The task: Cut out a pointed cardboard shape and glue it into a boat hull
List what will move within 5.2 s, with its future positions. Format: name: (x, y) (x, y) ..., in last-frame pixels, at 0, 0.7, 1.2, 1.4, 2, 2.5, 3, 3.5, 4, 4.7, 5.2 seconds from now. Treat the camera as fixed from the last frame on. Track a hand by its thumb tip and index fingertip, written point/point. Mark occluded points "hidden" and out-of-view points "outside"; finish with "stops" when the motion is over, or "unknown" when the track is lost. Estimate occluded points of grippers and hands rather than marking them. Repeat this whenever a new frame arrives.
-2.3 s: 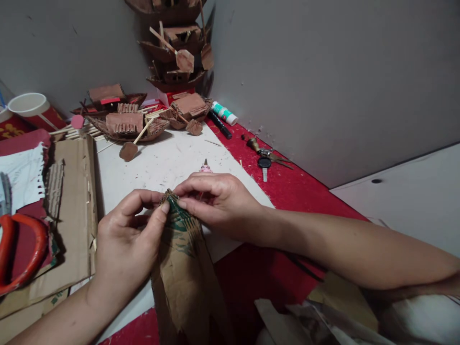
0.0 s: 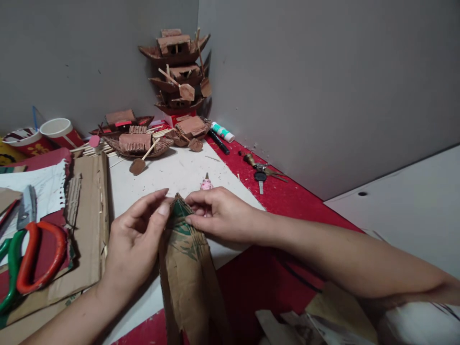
cardboard boat hull with green print: (190, 273) (164, 240) (169, 250) (179, 263) (182, 271) (184, 275) (187, 277) (185, 279) (170, 190) (142, 196) (171, 220)
left hand: (169, 205)/(167, 193) (148, 186)/(199, 211) (163, 193)/(189, 201) (159, 193)/(175, 193) (179, 216)/(177, 208) (180, 218)/(177, 212) (183, 223)/(184, 217) (182, 219)/(183, 216) (183, 227)/(176, 213) (133, 196)/(131, 212) (163, 207)/(161, 220)
right hand: (189, 219)/(190, 219) (192, 191)/(190, 176) (187, 195)/(186, 191) (186, 209)/(185, 205) (189, 228)/(179, 217) (186, 227)/(187, 224) (186, 226)/(191, 229) (183, 229)/(187, 228) (205, 161)/(200, 160) (189, 201)/(183, 183) (193, 226)/(202, 230)

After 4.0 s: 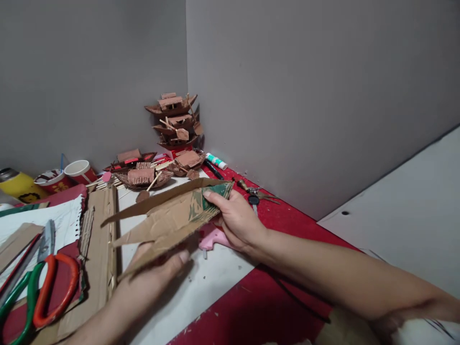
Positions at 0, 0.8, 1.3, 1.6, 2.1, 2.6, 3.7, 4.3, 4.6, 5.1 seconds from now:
cardboard boat hull with green print: (172, 218) (150, 224) (174, 246) (175, 248) (185, 261) (182, 272) (197, 294) (200, 296) (199, 304) (193, 278)
left hand: (184, 251)/(179, 239) (142, 225)/(140, 239) (167, 234)/(166, 246) (169, 236)/(170, 243) (178, 248)/(181, 236) (162, 229)/(162, 215) (188, 249)/(194, 239) (191, 250)/(198, 237) (193, 255)/(203, 247) (170, 231)/(187, 230)
right hand: (200, 194)/(197, 191) (188, 228)/(183, 212) (194, 252)/(203, 255) (189, 249)/(193, 254) (189, 243)/(199, 250) (186, 253)/(183, 253) (188, 244)/(193, 242) (188, 241)/(198, 250) (187, 245)/(177, 245) (191, 212)/(190, 214)

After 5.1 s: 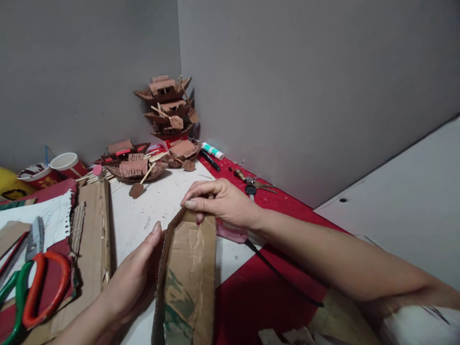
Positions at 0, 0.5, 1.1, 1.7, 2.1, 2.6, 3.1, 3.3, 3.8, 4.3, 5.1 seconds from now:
cardboard boat hull with green print: (187, 273) (170, 281) (187, 313) (189, 341) outside outside outside outside (177, 343) outside (175, 336)
left hand: (162, 226)/(181, 223) (175, 251)/(176, 260) (180, 285)/(176, 299) (174, 305)/(172, 317) (173, 311)/(179, 322) (165, 318)/(170, 326) (159, 335)/(168, 344) (161, 326)/(167, 334) (151, 320)/(154, 342) (144, 339)/outside (152, 313)/(154, 327)
right hand: (184, 205)/(183, 207) (185, 219)/(181, 215) (204, 265)/(204, 267) (201, 295)/(198, 290) (194, 302)/(191, 302) (196, 302)/(193, 302) (192, 319)/(190, 319) (194, 310)/(193, 311) (183, 309)/(184, 312) (189, 294)/(191, 300) (199, 250)/(189, 239)

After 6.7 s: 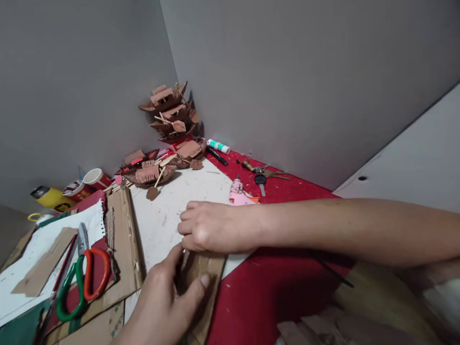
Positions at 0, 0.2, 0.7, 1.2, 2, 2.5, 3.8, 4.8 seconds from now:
cardboard boat hull with green print: (201, 297) (197, 281) (201, 255) (202, 259) (212, 269) (210, 258) (208, 270) (205, 281)
left hand: (201, 274)/(198, 253) (187, 242)/(187, 231) (186, 224)/(183, 210) (174, 225)/(171, 209) (179, 232)/(176, 216) (183, 230)/(176, 217) (196, 232)/(196, 225) (201, 236)/(206, 238)
right hand: (191, 251)/(196, 250) (176, 235)/(168, 232) (186, 212)/(184, 213) (188, 220)/(187, 226) (194, 226)/(202, 235) (196, 212)/(204, 219) (194, 221)/(188, 221) (196, 238)/(186, 241)

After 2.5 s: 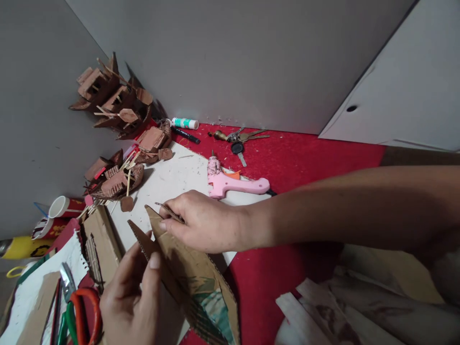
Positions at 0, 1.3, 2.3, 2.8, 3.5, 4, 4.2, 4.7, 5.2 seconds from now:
cardboard boat hull with green print: (193, 278) (191, 297) (193, 309) (191, 296) (198, 300) stops
left hand: (153, 255)/(146, 237) (168, 252)/(172, 237) (177, 254)/(186, 250) (165, 252)/(170, 238) (168, 257)/(174, 245) (166, 255)/(163, 236) (166, 252)/(164, 235) (158, 253)/(166, 237) (158, 254)/(150, 225)
right hand: (164, 226)/(175, 231) (161, 241)/(156, 243) (173, 257)/(164, 262) (173, 246)/(170, 247) (173, 245)/(175, 250) (172, 242)/(179, 246) (172, 242)/(178, 247) (170, 244)/(171, 252) (166, 246)/(184, 250)

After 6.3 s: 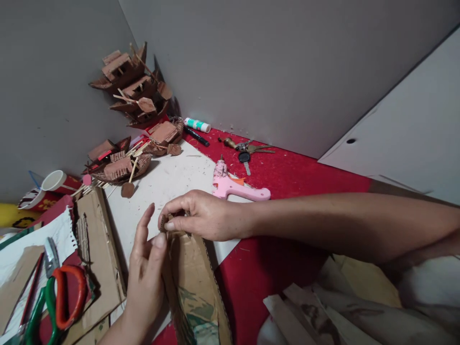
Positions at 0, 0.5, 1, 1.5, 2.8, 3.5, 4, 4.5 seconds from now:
cardboard boat hull with green print: (193, 286) (179, 275) (185, 278) (179, 277) (183, 277) (180, 268) (194, 269) (201, 271)
left hand: (165, 232)/(154, 207) (159, 230)/(156, 217) (163, 241)/(161, 233) (154, 240)/(153, 230) (162, 238)/(159, 222) (159, 231)/(157, 223) unknown
right hand: (168, 227)/(161, 235) (168, 232)/(166, 223) (180, 237)/(181, 241) (178, 238)/(186, 243) (175, 232)/(183, 240) (177, 232)/(183, 237) (165, 223)/(175, 230) (159, 249)/(169, 255)

